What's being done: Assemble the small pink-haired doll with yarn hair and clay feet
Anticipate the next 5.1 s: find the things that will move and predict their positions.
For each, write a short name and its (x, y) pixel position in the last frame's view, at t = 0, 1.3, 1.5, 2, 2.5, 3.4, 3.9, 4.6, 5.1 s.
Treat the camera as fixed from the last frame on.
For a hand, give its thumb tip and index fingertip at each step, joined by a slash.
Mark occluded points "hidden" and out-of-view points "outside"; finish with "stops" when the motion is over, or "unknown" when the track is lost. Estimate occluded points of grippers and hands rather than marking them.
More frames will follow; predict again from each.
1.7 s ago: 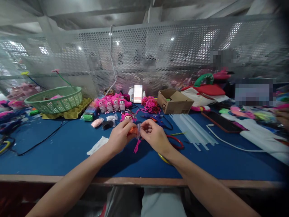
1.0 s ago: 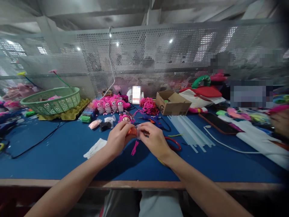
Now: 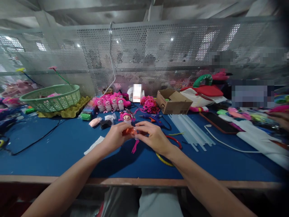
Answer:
bag of orange clay: (131, 131) (131, 136) (130, 138) (129, 135) (129, 132) (134, 134) stops
left hand: (134, 135)/(135, 130) (135, 141)/(135, 135) (133, 143)/(133, 136) (132, 139)/(131, 135) (131, 134)/(132, 131) (133, 135)/(134, 135) (134, 135)/(135, 133) (135, 137)/(135, 133) (137, 137)/(137, 132)
right hand: (136, 134)/(132, 130) (135, 138)/(134, 139) (135, 139)/(135, 142) (135, 137)/(132, 137) (136, 133)/(134, 132) (136, 135)/(136, 137) stops

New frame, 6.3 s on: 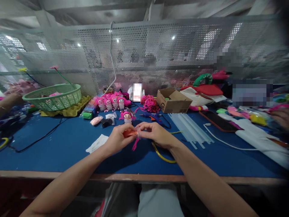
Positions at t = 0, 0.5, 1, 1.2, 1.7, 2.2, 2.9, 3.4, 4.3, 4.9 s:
pink-haired doll: (127, 118) (127, 118) (127, 118) (127, 118) (127, 118) (127, 118) (127, 118) (127, 119) (133, 105) (138, 108)
bag of orange clay: (131, 133) (123, 125) (100, 132) (93, 135) (93, 132) stops
orange clay lump: hidden (144, 123) (140, 126) (138, 127) (132, 122) (135, 120) (140, 121) (137, 122) hidden hidden
left hand: (136, 135)/(135, 133) (127, 128)/(124, 122) (96, 130)/(97, 128) (103, 127)/(103, 121) (135, 125)/(137, 120) (135, 124)/(136, 115) (124, 114)/(127, 111) (130, 125)/(122, 111) (134, 115)/(122, 102) (140, 118)/(129, 104)
right hand: (138, 135)/(138, 136) (145, 117)/(141, 123) (139, 126)/(139, 124) (139, 125)/(137, 126) (135, 121)/(135, 118) (136, 121)/(134, 120) (139, 117)/(136, 122) (139, 120)/(138, 118) (143, 116)/(141, 114) (145, 112)/(143, 113)

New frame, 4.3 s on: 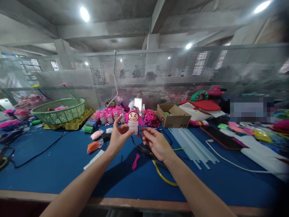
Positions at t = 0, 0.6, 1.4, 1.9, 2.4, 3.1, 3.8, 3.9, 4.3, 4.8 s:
pink-haired doll: (133, 121) (139, 124) (135, 129) (136, 128) (137, 128) (133, 129) (133, 129) (132, 129) (129, 128) (127, 132)
left hand: (134, 131)/(123, 117) (140, 134)/(130, 119) (128, 123)/(130, 118) (130, 124)/(130, 122) (130, 132)/(130, 128) (127, 128)/(126, 124) (135, 139)/(133, 123) (135, 138)/(132, 124) (132, 135)/(128, 124) (130, 138)/(128, 129)
right hand: (143, 131)/(142, 129) (146, 128)/(143, 129) (138, 135)/(137, 132) (138, 133)/(138, 131) (139, 132)/(139, 130) (135, 134)/(135, 132) (142, 128)/(142, 126) (143, 128)/(143, 130) (146, 130)/(145, 129) (143, 131)/(144, 137)

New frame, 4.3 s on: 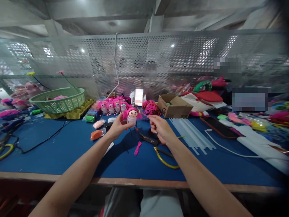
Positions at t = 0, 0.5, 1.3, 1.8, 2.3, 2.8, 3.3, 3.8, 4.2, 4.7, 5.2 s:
left hand: (134, 124)/(130, 113) (132, 127)/(129, 118) (138, 127)/(139, 122) (143, 133)/(141, 130) (141, 131)/(141, 130) (142, 131)/(141, 128) (141, 131)/(141, 130) (141, 132)/(139, 131) (142, 133)/(140, 130) (141, 132)/(138, 131) (142, 132)/(137, 130)
right hand: (148, 119)/(147, 118) (145, 120)/(146, 125) (144, 122)/(142, 128) (141, 127)/(141, 130) (140, 128)/(142, 129) (140, 128)/(142, 127) (141, 129)/(143, 128) (141, 126)/(142, 128) (140, 129)/(143, 129) (142, 129)/(144, 129) (141, 128)/(140, 128)

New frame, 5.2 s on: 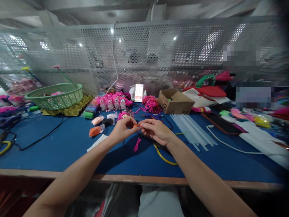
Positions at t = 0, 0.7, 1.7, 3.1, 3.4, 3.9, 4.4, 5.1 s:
orange clay lump: (137, 126) (142, 128) (142, 125) (139, 122) stops
left hand: (142, 128)/(136, 126) (141, 130)/(139, 128) (138, 125)/(138, 125) (137, 125)/(138, 125) (132, 139)/(129, 136) (132, 131)/(134, 131) (126, 121)/(120, 110) (128, 125)/(123, 110)
right hand: (140, 124)/(140, 124) (139, 125)/(141, 130) (141, 124)/(143, 125) (139, 120)/(140, 120) (138, 119)/(141, 125) (140, 122)/(138, 122) (141, 118)/(141, 124) (141, 119)/(140, 123)

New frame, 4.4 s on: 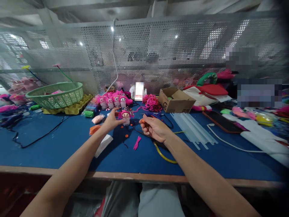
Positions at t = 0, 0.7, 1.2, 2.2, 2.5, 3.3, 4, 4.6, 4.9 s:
pink-haired doll: (126, 117) (126, 117) (126, 115) (133, 105) (128, 99) (124, 99) (128, 96) stops
orange clay lump: (143, 121) (141, 120) (142, 122) (146, 119) (141, 120) (138, 122) (136, 123) stops
left hand: (126, 119)/(120, 109) (128, 124)/(123, 109) (129, 120)/(123, 108) (135, 114)/(132, 105) (129, 107)/(127, 102) (126, 106)/(124, 104) (130, 105)/(128, 102) stops
right hand: (141, 116)/(141, 122) (141, 117)/(140, 121) (142, 118)/(141, 119) (145, 113)/(143, 117) (141, 118)/(140, 118) (138, 120)/(137, 124) (135, 124)/(135, 123) (135, 122)/(134, 125) (139, 116)/(133, 123)

